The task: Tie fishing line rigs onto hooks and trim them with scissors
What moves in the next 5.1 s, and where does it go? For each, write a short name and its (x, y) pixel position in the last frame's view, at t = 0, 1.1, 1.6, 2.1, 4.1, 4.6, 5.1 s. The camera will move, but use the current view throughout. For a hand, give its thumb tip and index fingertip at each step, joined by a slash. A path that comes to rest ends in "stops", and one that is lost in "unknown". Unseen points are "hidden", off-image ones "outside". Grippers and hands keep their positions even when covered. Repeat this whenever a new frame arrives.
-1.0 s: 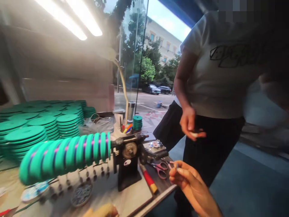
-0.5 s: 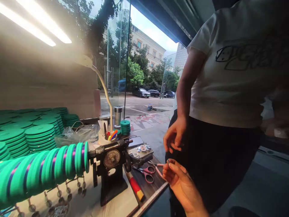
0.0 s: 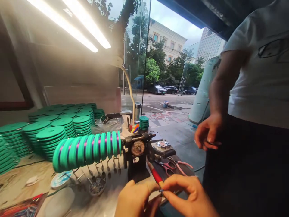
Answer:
small blue and metal rig sinker: (161, 192) (184, 164) (160, 186) (137, 194) hidden hidden hidden
right hand: (163, 194)/(159, 196) (185, 168)/(186, 164) (166, 184)/(168, 181) unknown

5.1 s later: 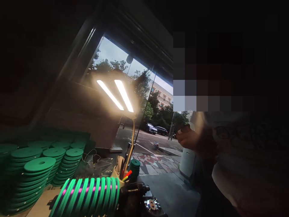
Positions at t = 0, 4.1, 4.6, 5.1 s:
left hand: (141, 173)/(142, 172) outside outside outside
right hand: (188, 125)/(179, 128) outside outside outside

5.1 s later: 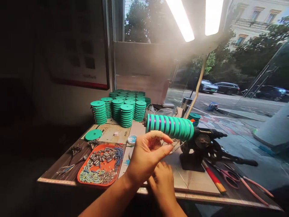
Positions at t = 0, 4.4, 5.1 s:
right hand: (148, 167)/(145, 169) (102, 147)/(105, 145) (98, 146)/(100, 148)

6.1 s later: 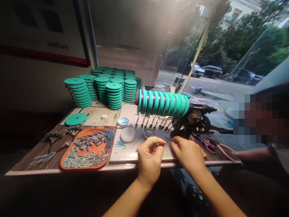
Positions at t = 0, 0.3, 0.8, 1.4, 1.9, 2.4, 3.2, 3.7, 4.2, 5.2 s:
thin fishing line: (165, 143) (166, 144) (176, 150) (189, 158) (190, 156) (199, 155) (191, 156) (189, 167) hidden hidden
left hand: (161, 144)/(165, 144) (163, 143)/(165, 144) (190, 178)/(200, 175) (187, 180)/(189, 146) (187, 172)/(191, 144) (197, 156)/(199, 155) (185, 154)/(184, 158) (188, 174)/(188, 177) (198, 184)/(195, 188) (173, 156)/(173, 160)
right hand: (173, 141)/(171, 143) (172, 141)/(172, 139) (191, 161)/(184, 160) (204, 172)/(202, 167) (197, 165)/(192, 162) (203, 153)/(198, 158) (215, 162)/(208, 162) (193, 167)/(190, 165) (178, 170)/(170, 169) (213, 147)/(210, 145)

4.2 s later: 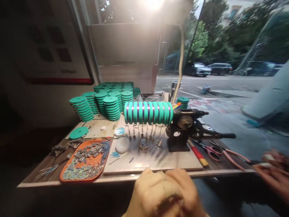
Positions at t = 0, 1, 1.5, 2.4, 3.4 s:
pink-handled scissors: (212, 151) (217, 155) outside (187, 201) (185, 201)
left hand: (183, 199)/(181, 204) (168, 166)/(169, 171) (186, 168)/(184, 176) (187, 165)/(185, 174) (179, 167)/(179, 174)
right hand: (170, 183)/(164, 181) (220, 155)/(217, 152) (287, 171)/(267, 177) (283, 165)/(261, 170) (275, 167)/(247, 167)

